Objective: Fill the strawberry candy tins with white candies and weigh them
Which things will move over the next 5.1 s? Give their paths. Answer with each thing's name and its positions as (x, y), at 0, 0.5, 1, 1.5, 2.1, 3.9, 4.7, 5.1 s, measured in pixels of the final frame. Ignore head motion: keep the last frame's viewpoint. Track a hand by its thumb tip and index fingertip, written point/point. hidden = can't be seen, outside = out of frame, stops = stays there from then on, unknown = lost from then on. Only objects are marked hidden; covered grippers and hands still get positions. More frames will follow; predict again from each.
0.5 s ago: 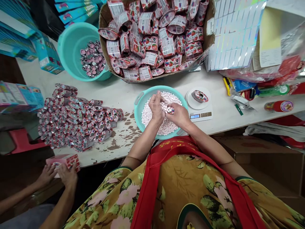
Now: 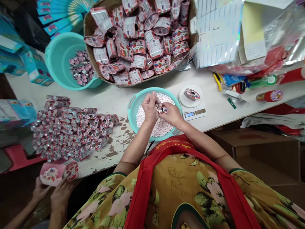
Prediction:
strawberry candy tin: (192, 94) (192, 94) (192, 94) (192, 94) (193, 95) hidden (118, 119) (118, 119)
strawberry candy tin: (162, 109) (165, 113) (211, 113) (217, 114) (218, 115) (193, 97) stops
strawberry candy tin: hidden hidden hidden hidden hidden (158, 64) (202, 95) (227, 112)
left hand: (153, 90)/(155, 101) (142, 88)/(146, 100) (189, 94)/(192, 96) (187, 89)/(189, 89) (191, 94)/(191, 95) (128, 111)/(126, 111) (165, 101)/(163, 104) (194, 94)/(195, 96)
right hand: (158, 113)/(158, 107) (163, 119)/(162, 110) (207, 114)/(211, 109) (214, 113)/(219, 109) (215, 114)/(220, 109) (155, 68)/(161, 61) unknown

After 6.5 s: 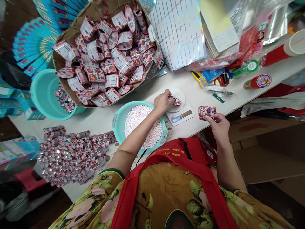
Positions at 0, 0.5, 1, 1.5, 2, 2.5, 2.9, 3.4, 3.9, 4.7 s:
strawberry candy tin: (175, 101) (175, 100) (97, 125) (100, 129) stops
strawberry candy tin: (207, 113) (197, 111) (180, 111) (159, 117) (149, 125) (143, 128) (141, 127) (144, 126) (144, 124) (174, 99)
left hand: (175, 100)/(172, 98) (171, 104)/(174, 102) (99, 126)/(101, 129) (126, 121)/(128, 120) (139, 119)/(139, 122) (123, 120)/(128, 124) (122, 116)/(127, 123) (124, 114)/(129, 119) (123, 112)/(129, 119) (123, 91)/(123, 89)
right hand: (206, 117)/(210, 118) (196, 116)/(202, 116) (180, 115)/(188, 107) (155, 122)/(160, 112) (147, 130)/(147, 122) (143, 133)/(142, 128) (141, 131)/(140, 126) (142, 130)/(142, 125) (141, 129)/(140, 123) (169, 104)/(175, 96)

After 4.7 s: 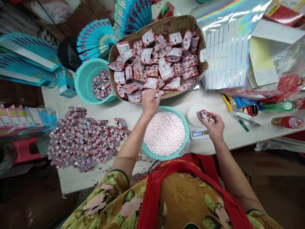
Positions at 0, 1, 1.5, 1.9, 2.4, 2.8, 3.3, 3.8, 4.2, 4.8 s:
strawberry candy tin: hidden (180, 151) (181, 160) (178, 147) (170, 133) (178, 129) (169, 135) (165, 135) (166, 135) (169, 134)
left hand: (162, 96)/(161, 94) (179, 133)/(179, 127) (166, 124)/(165, 121) (158, 122)/(159, 124) (150, 121)/(152, 126) (152, 123)/(154, 124) (149, 119)/(153, 125) (155, 120)/(158, 125) (157, 119)/(159, 126) (168, 121)/(165, 125)
right hand: (200, 120)/(206, 114) (177, 157)/(180, 145) (176, 167)/(179, 153) (173, 153)/(176, 141) (165, 140)/(171, 134) (179, 130)/(180, 123) (164, 139)/(165, 130) (162, 139)/(163, 133) (163, 140)/(164, 133) (165, 139)/(165, 133)

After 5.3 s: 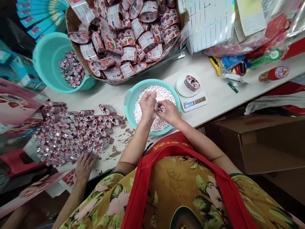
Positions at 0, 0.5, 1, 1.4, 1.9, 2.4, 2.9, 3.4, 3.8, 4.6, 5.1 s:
strawberry candy tin: (192, 83) (192, 83) (192, 83) (192, 83) (192, 83) (194, 84) (184, 74) (112, 108) (116, 111) stops
strawberry candy tin: (160, 107) (185, 107) (207, 108) (217, 110) (217, 111) (216, 109) (204, 94) (190, 83) stops
strawberry candy tin: hidden hidden hidden hidden hidden hidden hidden hidden (104, 62) (180, 115) (189, 112)
left hand: (154, 90)/(152, 97) (161, 97)/(160, 97) (189, 82)/(195, 81) (189, 74)/(185, 74) unknown
right hand: (158, 111)/(157, 105) (181, 111)/(184, 103) (205, 110)/(208, 104) (215, 109)/(220, 105) (215, 111)/(221, 107) (214, 109)/(219, 104) (199, 96)/(204, 89) (192, 82)/(200, 72) (201, 83)/(206, 77) (178, 119)/(181, 112) (186, 115)/(191, 109)

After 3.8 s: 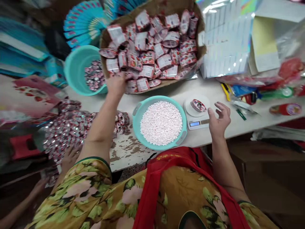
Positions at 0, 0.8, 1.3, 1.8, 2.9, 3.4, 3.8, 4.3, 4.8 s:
strawberry candy tin: (198, 105) (198, 105) (198, 105) (198, 105) (198, 105) (198, 105) (199, 107) (129, 105) (128, 108)
strawberry candy tin: (125, 76) (186, 137) (195, 136) (211, 135) (235, 149) (233, 147) (226, 140) (215, 131) (200, 126)
left hand: (121, 81)/(119, 76) (174, 115)/(171, 114) (158, 101)/(158, 111) (205, 84)/(204, 96) (237, 119)/(238, 117) (238, 137)/(236, 141) (196, 114)/(196, 113) (134, 108)/(130, 108) (132, 108)/(132, 109)
right hand: (210, 111)/(216, 106) (183, 141)/(187, 133) (191, 139)/(197, 132) (209, 135)/(214, 133) (236, 148)/(239, 149) (235, 147)/(240, 147) (227, 140)/(232, 139) (213, 132)/(221, 126) (197, 129)/(205, 121)

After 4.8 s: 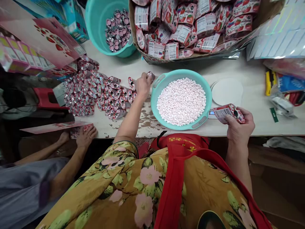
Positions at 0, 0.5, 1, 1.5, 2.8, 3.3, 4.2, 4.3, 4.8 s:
strawberry candy tin: (229, 114) (210, 108) (185, 108) (185, 106) (187, 103) (188, 101) (190, 100) (192, 99) (185, 105)
left hand: (153, 79)/(152, 80) (193, 102)/(189, 99) (182, 88)/(180, 93) (186, 86)/(182, 88) (187, 80)/(187, 92) (185, 79)/(186, 94) (178, 95)/(177, 97) (180, 101)/(178, 102) (178, 78)/(180, 93)
right hand: (225, 116)/(237, 109) (202, 110)/(210, 102) (181, 112)/(184, 105) (180, 109)/(182, 103) (181, 105)/(185, 100) (182, 104)/(185, 97) (184, 104)/(188, 95) (186, 103)/(190, 94) (182, 108)/(182, 100)

